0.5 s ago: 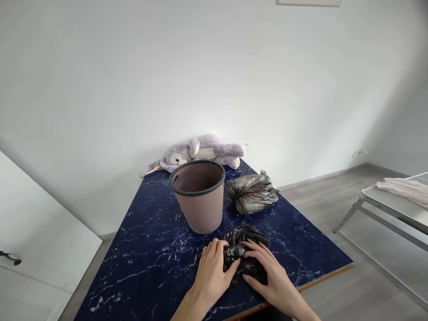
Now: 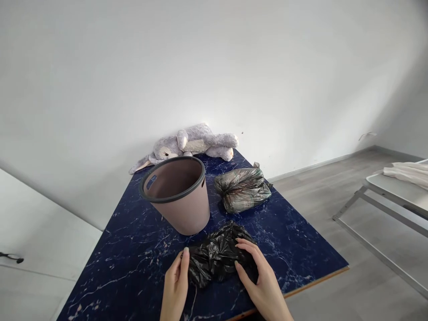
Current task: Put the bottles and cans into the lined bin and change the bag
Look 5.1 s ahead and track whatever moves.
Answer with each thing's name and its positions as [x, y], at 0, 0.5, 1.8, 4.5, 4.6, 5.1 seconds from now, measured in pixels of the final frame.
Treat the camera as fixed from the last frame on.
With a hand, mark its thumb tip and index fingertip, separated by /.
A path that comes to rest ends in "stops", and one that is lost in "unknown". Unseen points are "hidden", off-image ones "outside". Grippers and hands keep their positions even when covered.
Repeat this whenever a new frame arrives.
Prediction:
black bin liner: [218, 254] [216, 252] [216, 299] outside outside outside
left hand: [188, 252]/[191, 250] [182, 247]/[186, 247] [194, 305]/outside outside outside outside/[180, 296]
right hand: [238, 261]/[235, 247] [239, 267]/[237, 269] [251, 319]/outside [277, 298]/[257, 277] [277, 285]/[260, 259] outside

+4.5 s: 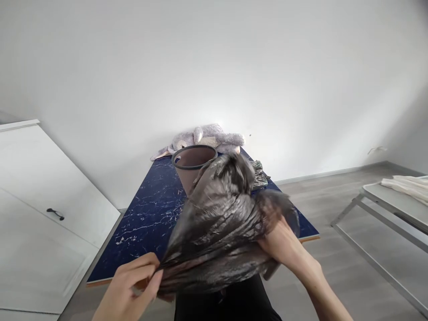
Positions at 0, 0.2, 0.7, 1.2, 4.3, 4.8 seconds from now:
mauve plastic bin: [191, 169] [191, 169] [191, 169] [191, 169] [189, 195] [211, 202]
black bin liner: [221, 227] [213, 234] [231, 202] [204, 226] hidden hidden
left hand: [158, 273]/[146, 300] [163, 257]/[155, 275] [200, 223]/[199, 206] [166, 188]/[163, 202] [206, 215]/[205, 198] [193, 216]/[196, 196]
right hand: [256, 231]/[245, 220] [256, 220]/[248, 207] [248, 205]/[252, 174] [246, 202]/[236, 205] unknown

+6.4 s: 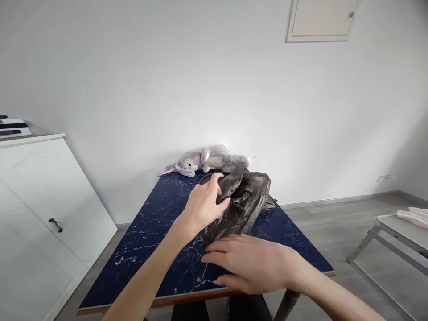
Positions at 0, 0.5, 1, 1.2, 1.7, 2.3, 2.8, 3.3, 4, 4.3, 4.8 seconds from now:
mauve plastic bin: [217, 210] [217, 210] [217, 210] [217, 210] [225, 225] [224, 225] [267, 234] [282, 231] stops
black bin liner: [238, 202] [226, 194] [225, 198] [224, 198] [224, 199] [224, 200] [273, 207] [290, 207] stops
left hand: [225, 198]/[224, 177] [196, 180]/[195, 173] [202, 188]/[199, 188] [192, 182]/[194, 180] [208, 229]/[209, 232] [195, 240]/[196, 242] [194, 245]/[196, 246] [195, 247]/[197, 248] stops
right hand: [217, 283]/[201, 260] [232, 182]/[228, 181] [237, 167]/[229, 180] [242, 175]/[236, 175] [236, 219]/[249, 182] [232, 212]/[228, 203] [277, 218]/[275, 213] [282, 238]/[280, 229] [239, 250]/[237, 243] [239, 251]/[237, 240] [240, 250]/[240, 238]

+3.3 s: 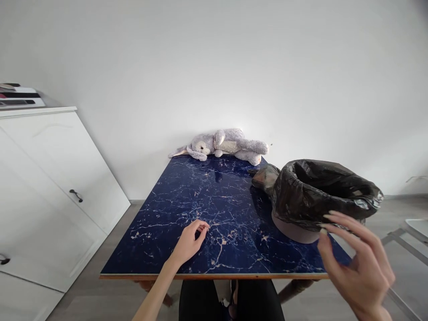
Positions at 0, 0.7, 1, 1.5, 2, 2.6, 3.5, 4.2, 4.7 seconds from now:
left hand: [208, 228]/[210, 229] [208, 229]/[211, 230] [208, 228]/[211, 229] [208, 231]/[212, 231] [207, 232]/[212, 232] [207, 231]/[212, 232] [186, 191]/[186, 185] stops
right hand: [317, 232]/[321, 222] [254, 236]/[251, 229] [253, 237]/[251, 226] [254, 235]/[254, 224] [254, 235]/[255, 225] [253, 234]/[255, 220] [254, 233]/[255, 222] stops

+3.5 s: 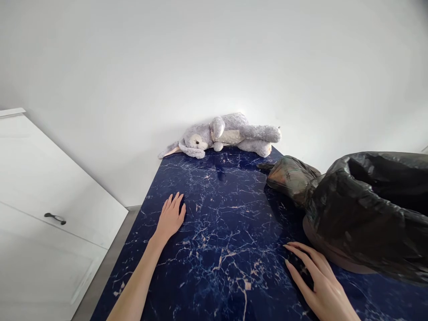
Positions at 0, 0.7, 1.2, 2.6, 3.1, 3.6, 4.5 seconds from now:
filled translucent trash bag: [292, 179] [292, 179] [292, 179] [292, 179] [292, 179] [275, 181] [203, 195]
right hand: [289, 265]/[286, 246] [288, 264]/[284, 247] [288, 263]/[285, 247] [284, 265]/[280, 247] [265, 196]/[264, 181] [255, 197]/[255, 180] [245, 199]/[243, 192]

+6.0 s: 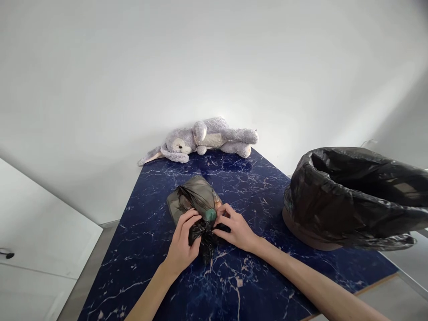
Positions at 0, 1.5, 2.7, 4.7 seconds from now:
filled translucent trash bag: [195, 207] [202, 201] [193, 206] [209, 223]
left hand: [197, 230]/[201, 216] [194, 223]/[195, 223] [151, 207]/[159, 210] [203, 233]/[200, 254]
right hand: [213, 229]/[213, 227] [221, 223]/[221, 220] [236, 200]/[236, 202] unknown

